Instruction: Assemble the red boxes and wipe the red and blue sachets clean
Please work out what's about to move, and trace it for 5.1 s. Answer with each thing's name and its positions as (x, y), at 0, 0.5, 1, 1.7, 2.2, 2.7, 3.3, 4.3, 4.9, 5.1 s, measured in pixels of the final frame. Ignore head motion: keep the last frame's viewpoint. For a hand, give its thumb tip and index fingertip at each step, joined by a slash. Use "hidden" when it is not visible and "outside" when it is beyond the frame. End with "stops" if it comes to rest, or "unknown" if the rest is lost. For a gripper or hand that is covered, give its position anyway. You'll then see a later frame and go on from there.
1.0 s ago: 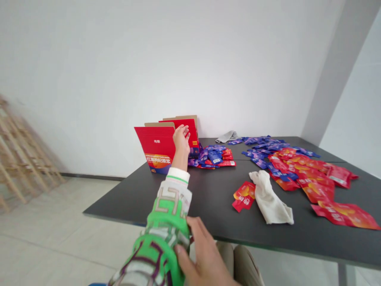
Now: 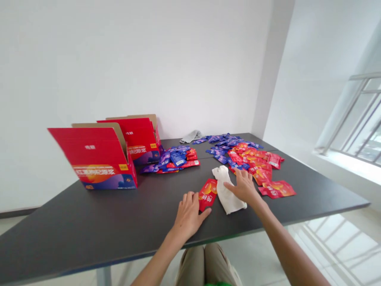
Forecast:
white wiping cloth: (227, 191) (213, 194) (205, 202) (214, 194) (204, 203) (207, 199) (211, 195) (207, 206) (232, 197) (231, 194)
red sachet: (208, 194) (202, 201) (201, 204) (206, 204) (203, 209) (203, 207) (205, 209) (215, 200) (180, 159) (167, 154)
left hand: (208, 208)/(201, 195) (196, 205)/(196, 208) (196, 208)/(198, 211) (196, 209)/(198, 212) (196, 210)/(198, 212) (196, 211)/(198, 215) (196, 210)/(198, 213) (197, 211)/(199, 213) (166, 157)/(164, 161) (158, 150)/(157, 153)

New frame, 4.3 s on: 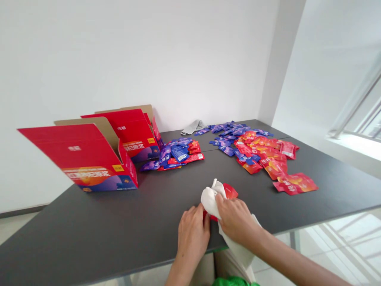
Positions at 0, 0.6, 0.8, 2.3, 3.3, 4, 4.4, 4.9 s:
white wiping cloth: (217, 210) (244, 195) (242, 192) (235, 180) (241, 192) (235, 196) (214, 210) (226, 197)
red sachet: (224, 199) (181, 156) (166, 149) (171, 154) stops
blue sachet: hidden hidden hidden hidden (213, 195) (213, 204) (207, 211) (214, 206)
left hand: (205, 213)/(207, 215) (164, 155)/(163, 160) (155, 146)/(155, 149) (225, 142)/(221, 140) (216, 210)/(212, 181) (204, 217)/(203, 211) (208, 216)/(207, 209) (206, 214)/(208, 210)
right hand: (228, 205)/(222, 196) (243, 186)/(244, 183) (243, 186)/(244, 183) (245, 191)/(241, 177) (243, 184)/(244, 179) (232, 191)/(230, 184) (220, 203)/(215, 190) (229, 193)/(227, 186)

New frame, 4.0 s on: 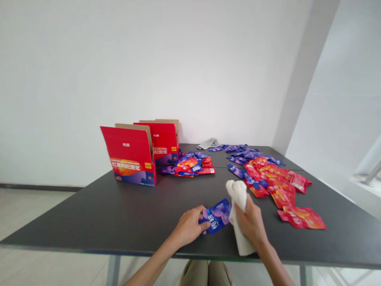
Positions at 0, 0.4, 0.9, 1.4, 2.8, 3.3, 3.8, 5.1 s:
white wiping cloth: (238, 213) (217, 222) (230, 212) (244, 210) (212, 214) (238, 206) (238, 207) (231, 207)
blue sachet: (217, 215) (211, 220) (218, 217) (195, 155) hidden hidden hidden hidden
red sachet: hidden hidden hidden hidden (205, 212) (208, 191) (177, 161) (179, 166)
left hand: (208, 224)/(207, 219) (211, 225)/(211, 218) (210, 222)/(211, 220) (191, 159)/(190, 157) (203, 210)/(208, 207) (196, 195)/(197, 197) (184, 172)/(182, 162) (209, 207)/(209, 195)
right hand: (236, 207)/(235, 200) (224, 216)/(221, 203) (233, 210)/(233, 202) (244, 203)/(246, 201) (216, 207)/(215, 200) (239, 199)/(240, 198) (240, 201)/(241, 199) (229, 202)/(228, 198)

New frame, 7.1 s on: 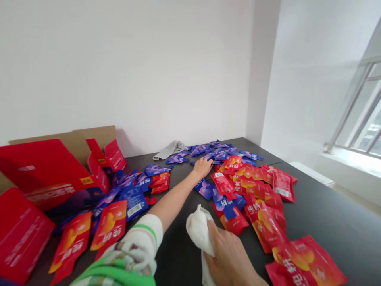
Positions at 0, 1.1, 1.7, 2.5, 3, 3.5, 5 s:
white wiping cloth: (201, 237) (220, 254) outside outside outside outside outside
blue sachet: (202, 162) outside (185, 285) outside outside (185, 278) outside
left hand: (213, 166)/(212, 163) outside outside outside outside outside outside
right hand: (213, 251)/(206, 228) (216, 243)/(211, 220) outside/(193, 267) outside/(199, 271) outside/(188, 282) outside/(197, 268) outside/(188, 273)

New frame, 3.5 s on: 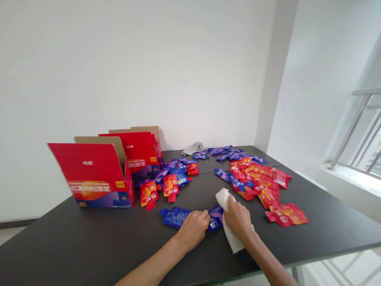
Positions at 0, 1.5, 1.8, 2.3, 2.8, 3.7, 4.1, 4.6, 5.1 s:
white wiping cloth: (228, 218) (215, 231) (213, 229) (229, 214) (234, 212) (232, 218) (231, 215) (203, 225) (198, 245)
blue sachet: (215, 218) (210, 227) (210, 226) (217, 214) (171, 169) (202, 189) stops
blue sachet: (176, 217) (176, 217) (176, 217) (176, 217) (176, 217) (179, 216) (188, 229) (189, 234) (184, 242)
left hand: (204, 224)/(207, 226) (203, 225)/(209, 225) (203, 225)/(209, 224) (201, 222)/(204, 223) (175, 181)/(172, 173) (179, 210)/(177, 212) (186, 251)/(180, 218) (188, 251)/(187, 230) (188, 250)/(187, 229)
right hand: (226, 215)/(226, 207) (222, 218)/(221, 208) (220, 216)/(220, 208) (231, 210)/(231, 206) (234, 206)/(236, 202) (232, 208)/(234, 208) (230, 208)/(232, 208) (201, 226)/(199, 214) (200, 230)/(201, 219)

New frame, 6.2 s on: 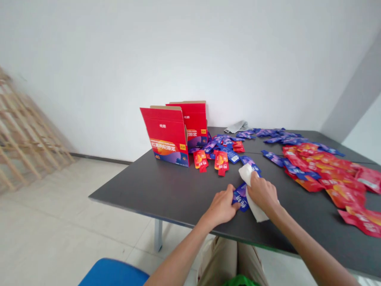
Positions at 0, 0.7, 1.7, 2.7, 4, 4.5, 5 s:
white wiping cloth: (251, 192) (252, 193) (270, 190) (270, 186) (264, 177) (269, 176) (273, 176)
blue sachet: (250, 164) (250, 164) (250, 164) (256, 156) (250, 151) stops
blue sachet: (241, 196) (242, 198) (228, 147) (227, 151) stops
left hand: (239, 207)/(237, 194) (239, 204)/(238, 194) (234, 161)/(234, 149) (256, 171)/(262, 166) (274, 156)/(276, 150) (285, 162)/(280, 151) (273, 152)/(273, 152)
right hand: (248, 190)/(249, 184) (249, 193)/(248, 184) (272, 184)/(272, 180) (274, 181)/(276, 175) (269, 183)/(268, 173) unknown

